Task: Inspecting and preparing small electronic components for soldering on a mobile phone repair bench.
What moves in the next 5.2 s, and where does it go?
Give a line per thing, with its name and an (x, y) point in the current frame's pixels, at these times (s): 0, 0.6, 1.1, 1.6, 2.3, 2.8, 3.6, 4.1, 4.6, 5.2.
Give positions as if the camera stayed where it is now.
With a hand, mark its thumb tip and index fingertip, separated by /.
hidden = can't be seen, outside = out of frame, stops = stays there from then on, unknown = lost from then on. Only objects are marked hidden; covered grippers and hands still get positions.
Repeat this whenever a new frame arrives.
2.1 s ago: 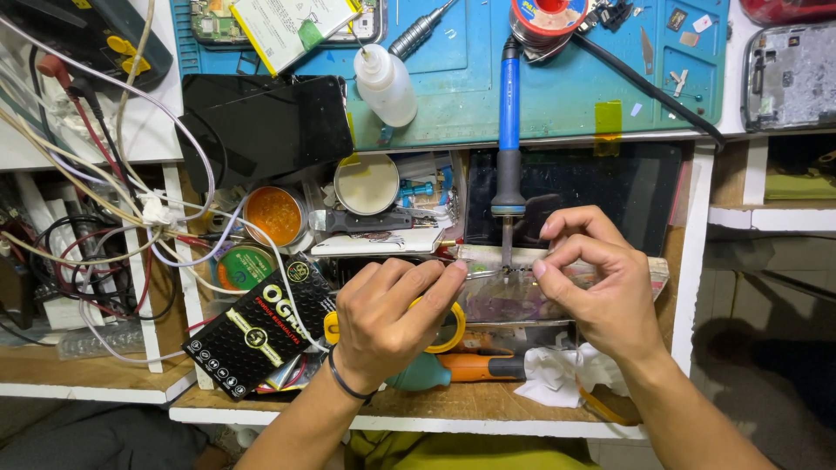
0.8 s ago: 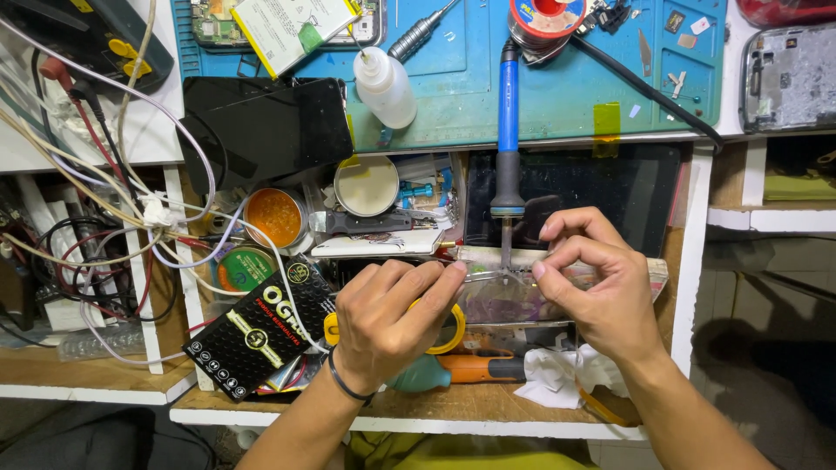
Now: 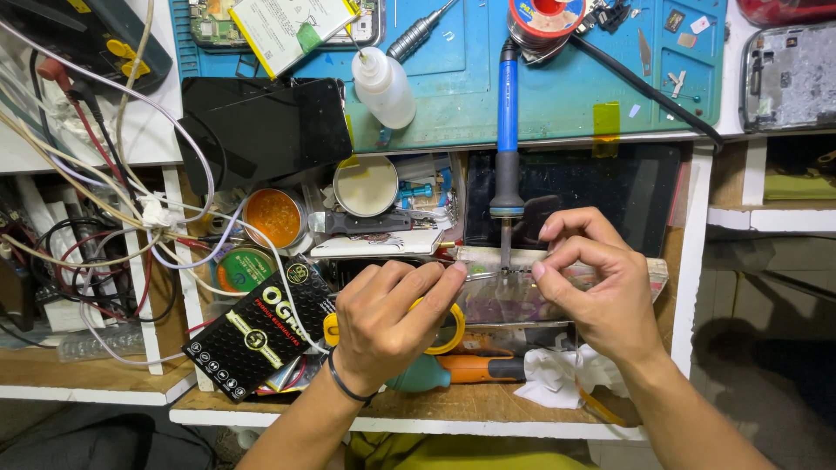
metal tweezers: (465, 277) (465, 278) (466, 278) (465, 277) (466, 277) (466, 278) (452, 277) (408, 303) (398, 297) (403, 273)
small black flex cable component: (522, 272) (522, 271) (522, 271) (522, 271) (523, 271) (523, 271) (521, 274) hidden hidden (559, 288)
left hand: (457, 278)/(463, 271) (456, 281)/(464, 270) (455, 279)/(463, 271) (456, 278)/(462, 270) (458, 278)/(464, 271) (456, 279)/(462, 270) (442, 274)/(447, 269) (407, 290)/(393, 307) (401, 288)/(380, 295) (403, 271)/(392, 264)
right hand: (533, 266)/(541, 280) (533, 266)/(541, 281) (533, 266)/(541, 280) (533, 266)/(542, 281) (532, 265)/(541, 280) (532, 266)/(541, 281) (533, 268)/(539, 279) outside outside (571, 277)/(578, 301)

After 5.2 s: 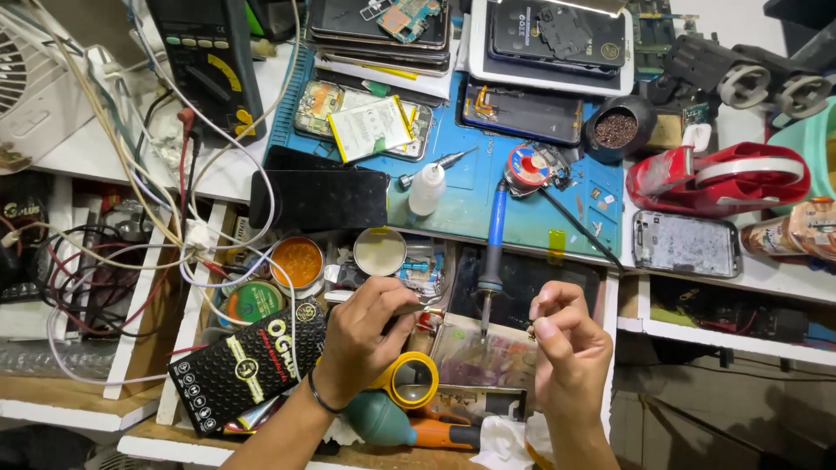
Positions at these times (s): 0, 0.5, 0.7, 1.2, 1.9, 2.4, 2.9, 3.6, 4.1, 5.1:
metal tweezers: (418, 309) (418, 305) (415, 309) (413, 307) (398, 297) (532, 290) (624, 276) (606, 268) (605, 266) (598, 274)
small black flex cable component: (530, 330) (529, 325) (525, 322) (520, 332) (522, 350) (511, 364) (532, 337) (559, 301) (541, 299) (534, 306)
yellow magnifying glass: (388, 376) (388, 376) (388, 376) (388, 376) (388, 376) (388, 376) (392, 373) (474, 319) (491, 345) (491, 378)
left hand: (416, 309)/(413, 299) (415, 309)/(412, 298) (416, 310)/(413, 299) (416, 310)/(413, 298) (418, 302)/(405, 294) (538, 310)/(517, 292) (382, 385)/(383, 363) (485, 342)/(465, 292) (496, 337)/(480, 296) (482, 333)/(465, 330)
right hand: (539, 322)/(542, 342) (540, 323)/(544, 345) (534, 313)/(540, 335) (528, 335)/(531, 348) (534, 347)/(532, 353) (541, 363)/(535, 367) (575, 299)/(579, 315) (552, 301)/(551, 304) (546, 294)/(552, 305) (551, 302)/(554, 311)

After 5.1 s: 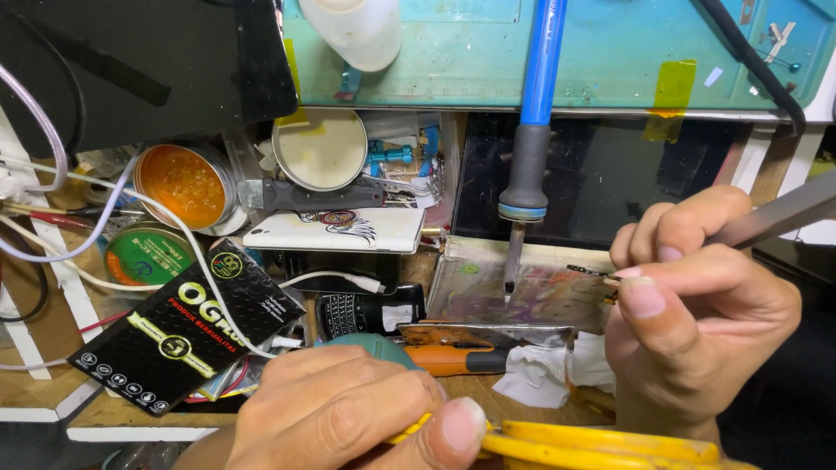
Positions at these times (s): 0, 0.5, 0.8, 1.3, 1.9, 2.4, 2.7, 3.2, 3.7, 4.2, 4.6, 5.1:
metal tweezers: (776, 217) (777, 217) (776, 217) (774, 219) (773, 223) (771, 223) (772, 222) (772, 223) (770, 226) (769, 226) (826, 182) (823, 217)
small black flex cable component: (596, 274) (597, 275) (604, 279) (610, 286) (613, 287) (606, 288) (603, 288) (600, 287) (597, 290) (598, 289) (624, 243) (622, 313)
yellow magnifying glass: (503, 441) (505, 440) (506, 441) (507, 438) (507, 436) (506, 435) (507, 434) (504, 436) (503, 438) (503, 437) (454, 441) (393, 371)
left hand: (479, 417)/(441, 403) (483, 409)/(443, 403) (477, 406)/(450, 404) (473, 405)/(450, 400) (472, 403)/(449, 401) (470, 402)/(446, 401) (472, 398)/(444, 400) (470, 397)/(445, 400) (478, 408)/(445, 401) (476, 404)/(444, 397) (463, 458)/(454, 406) (390, 359)/(376, 346)
right hand: (637, 276)/(637, 283) (637, 282)/(638, 282) (641, 286)/(639, 286) (648, 290)/(638, 295) (652, 293)/(644, 308) (642, 292)/(637, 296) (637, 293)/(638, 292) (634, 301)/(633, 289) (629, 302)/(634, 292) (631, 304)/(634, 291) (657, 251)/(658, 263) (647, 316)/(643, 324)

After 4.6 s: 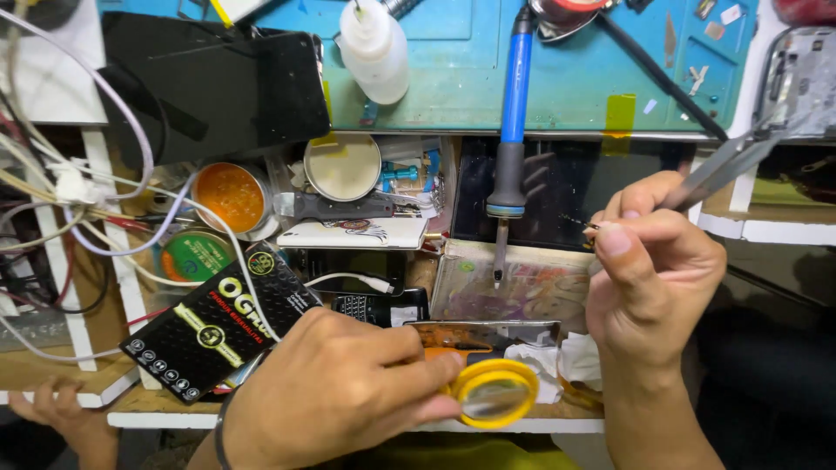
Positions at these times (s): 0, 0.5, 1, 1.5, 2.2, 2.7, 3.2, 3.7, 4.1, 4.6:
metal tweezers: (716, 172) (705, 191) (583, 313) (231, 362) (436, 385) (420, 370) (425, 351) (289, 280) (289, 316) (320, 315)
small black flex cable component: (584, 227) (580, 275) (585, 271) (590, 268) (541, 380) (535, 367) (532, 311) (613, 265) (537, 290) (527, 288)
yellow magnifying glass: (453, 389) (403, 349) (334, 429) stops
left hand: (461, 405)/(454, 363) (400, 344)/(388, 332) (619, 393)/(637, 317) (356, 372)/(345, 326) (538, 422)/(532, 396) (522, 373)/(522, 363) (523, 340)/(519, 327) (308, 288)/(266, 222) (328, 316)/(285, 285) (341, 316)/(310, 292)
right hand: (607, 231)/(611, 243) (597, 274)/(597, 284) (632, 421)/(594, 399) (593, 278)/(603, 267) (557, 356)/(561, 391) (562, 386)/(620, 363) (533, 310)/(529, 300) (607, 273)/(611, 266) (548, 290)/(552, 298) (536, 292)/(538, 304)

